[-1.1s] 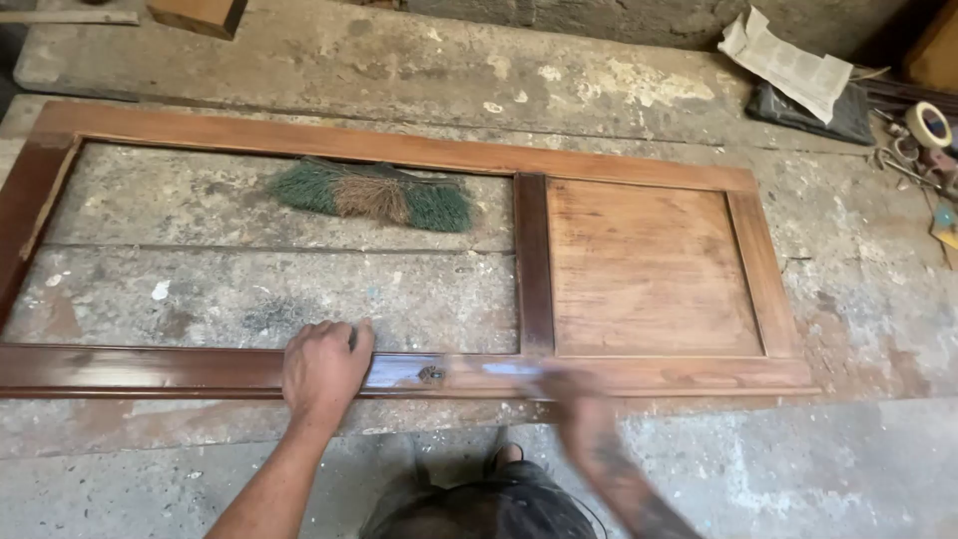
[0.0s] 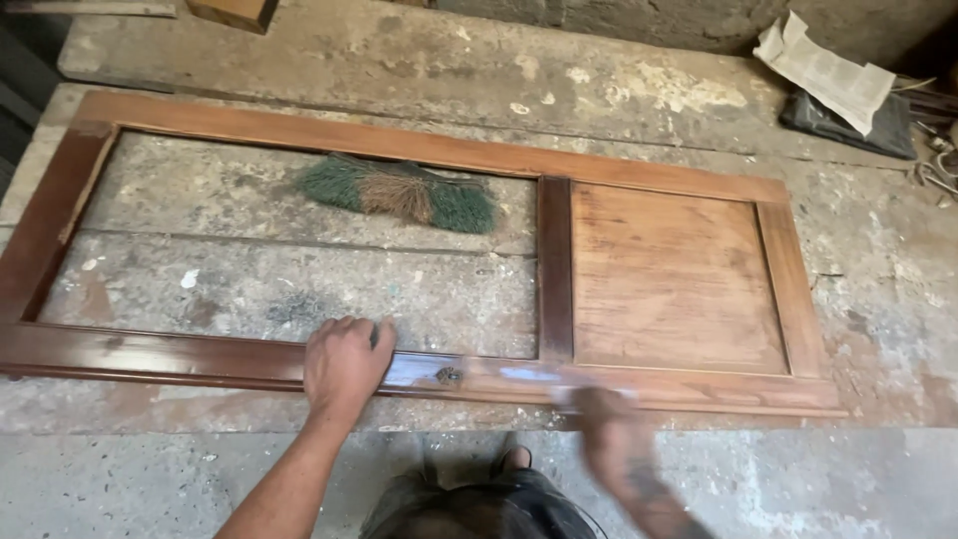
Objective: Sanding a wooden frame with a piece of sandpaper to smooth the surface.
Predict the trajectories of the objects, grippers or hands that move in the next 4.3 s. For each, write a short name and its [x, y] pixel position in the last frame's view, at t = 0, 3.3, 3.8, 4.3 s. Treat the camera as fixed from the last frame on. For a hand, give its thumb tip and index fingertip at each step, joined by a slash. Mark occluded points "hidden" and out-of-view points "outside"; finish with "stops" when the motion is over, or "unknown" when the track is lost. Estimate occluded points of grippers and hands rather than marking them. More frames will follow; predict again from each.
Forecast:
folded piece of pale sandpaper: [581, 394] [602, 379] [599, 374] [594, 376]
right hand: [593, 413]/[569, 396] [608, 385]/[594, 381] [604, 391]/[594, 384] [583, 395]/[573, 378]

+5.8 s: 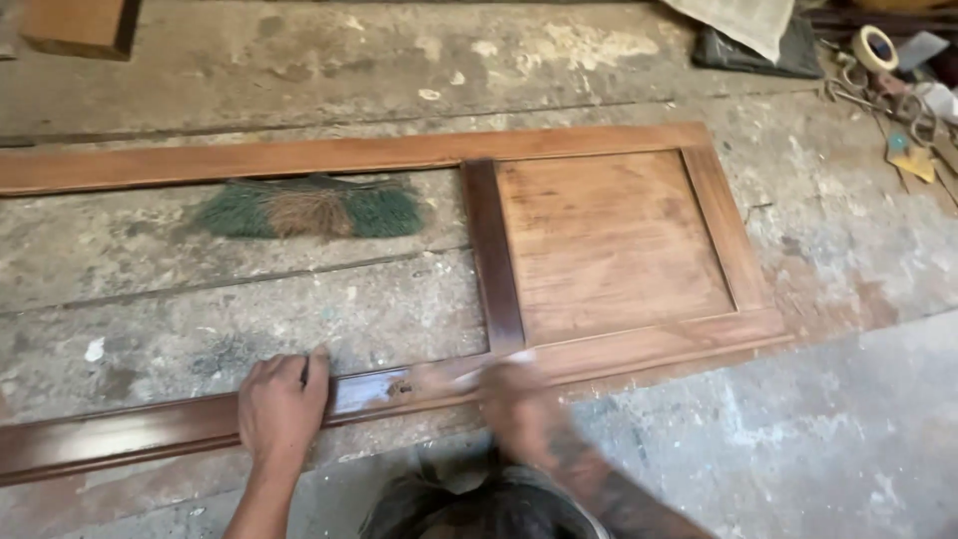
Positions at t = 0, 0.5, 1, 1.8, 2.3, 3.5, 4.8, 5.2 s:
folded piece of pale sandpaper: [501, 368] [769, 386] [675, 341] [505, 390] [619, 358] [514, 368] [580, 454] [562, 468]
left hand: [319, 358]/[307, 384] [544, 435]/[542, 420] [604, 404]/[614, 405] [386, 347]/[369, 354] [386, 346]/[369, 359] [386, 343]/[370, 355] [572, 465]/[566, 450] [549, 452]/[553, 445]
right hand: [510, 389]/[492, 395] [796, 369]/[787, 371] [680, 350]/[662, 346] [539, 392]/[512, 381] [625, 369]/[617, 355] [526, 372]/[513, 368] [579, 436]/[576, 391] [572, 430]/[568, 382]

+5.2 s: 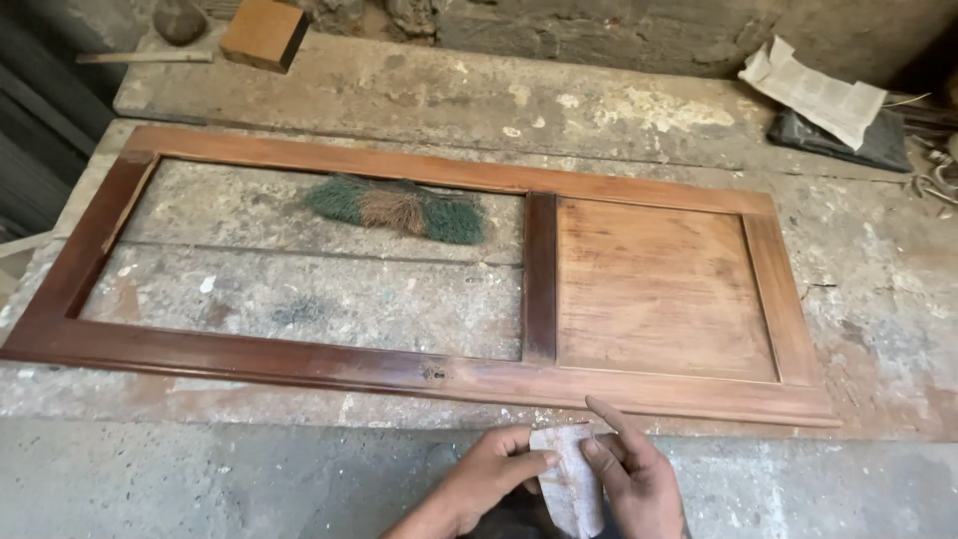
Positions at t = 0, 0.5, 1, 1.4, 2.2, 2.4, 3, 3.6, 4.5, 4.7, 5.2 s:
folded piece of pale sandpaper: [569, 476] [536, 415] [554, 391] [533, 383] [513, 379] [464, 378] [474, 379] hidden hidden hidden hidden
left hand: [559, 456]/[564, 452] [518, 412]/[526, 411] [370, 329]/[350, 331] [380, 336]/[356, 324] [375, 332]/[355, 325] [373, 332]/[354, 326] [373, 332]/[354, 329] [373, 330]/[354, 327] [369, 333]/[350, 332] [369, 331]/[353, 331] [374, 328]/[358, 331]
right hand: [586, 444]/[590, 399] [581, 435]/[541, 388] [568, 416]/[544, 395] [541, 416]/[525, 381] [514, 416]/[493, 380] [471, 416]/[453, 375] [477, 416]/[460, 382] [481, 444]/[468, 374] [500, 416]/[478, 361] [477, 429]/[471, 375] [450, 421]/[444, 372]

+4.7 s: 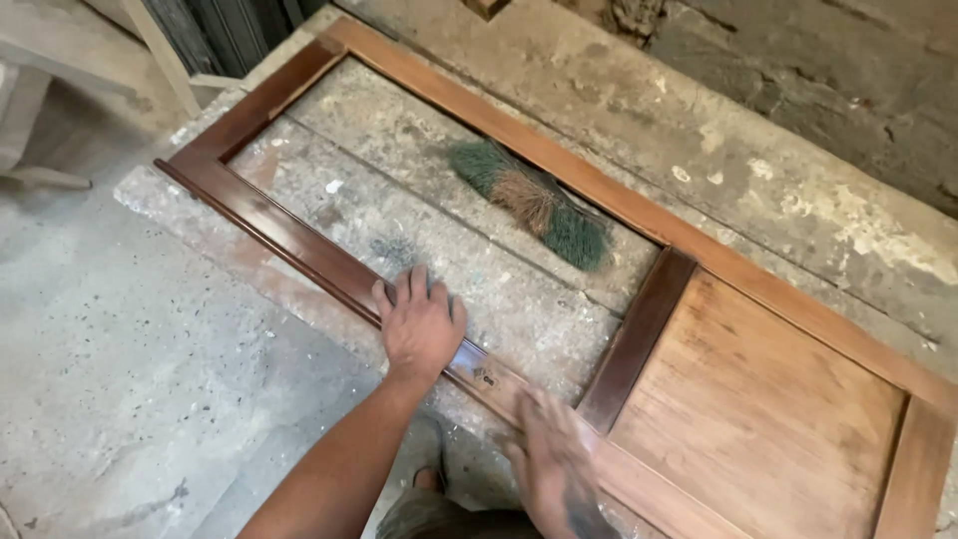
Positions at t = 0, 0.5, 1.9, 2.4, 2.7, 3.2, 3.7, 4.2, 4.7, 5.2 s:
folded piece of pale sandpaper: hidden hidden hidden [642, 510] [621, 487] [635, 485] [623, 514] outside [570, 533] [571, 535]
left hand: [453, 300]/[438, 291] [459, 299]/[442, 293] [579, 471]/[584, 454] [566, 470]/[582, 452] [613, 500]/[621, 488] [600, 491]/[578, 420] [595, 528]/[597, 526] outside [563, 487]/[567, 495] [552, 533]/outside
right hand: [502, 444]/[523, 392] [481, 421]/[500, 375] unknown

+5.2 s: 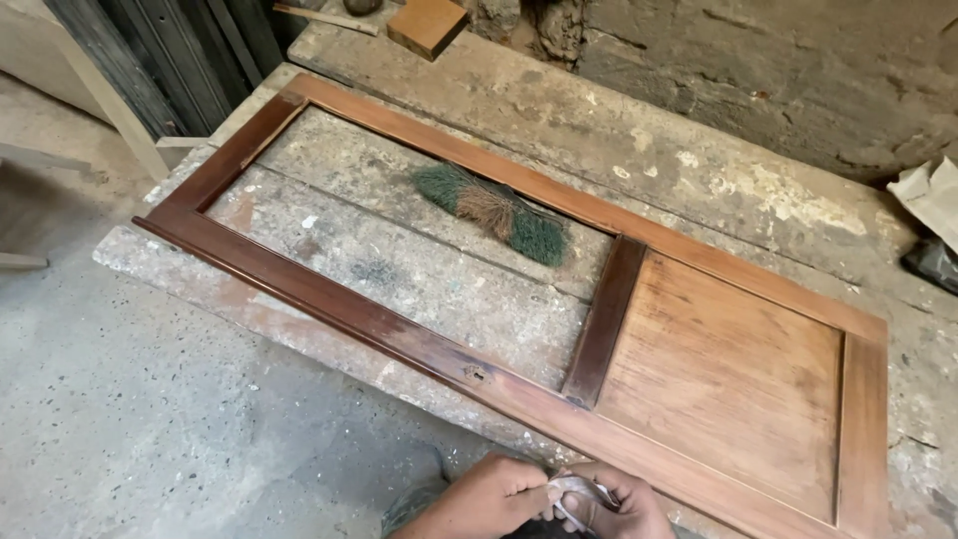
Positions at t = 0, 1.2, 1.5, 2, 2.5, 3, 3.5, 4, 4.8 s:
folded piece of pale sandpaper: [572, 494] [575, 422] [562, 419] [507, 389] [486, 378] [521, 392] [493, 373] [475, 358] [493, 357]
left hand: [554, 493]/[536, 516] [453, 338]/[450, 357] [402, 290]/[398, 312] stops
right hand: [565, 502]/[553, 486] [560, 419]/[557, 410] [559, 422]/[550, 396] [492, 364]/[498, 373] [490, 371]/[481, 364] [505, 381]/[498, 376] [488, 372]/[473, 358] [468, 355]/[458, 355] [482, 364]/[474, 354]

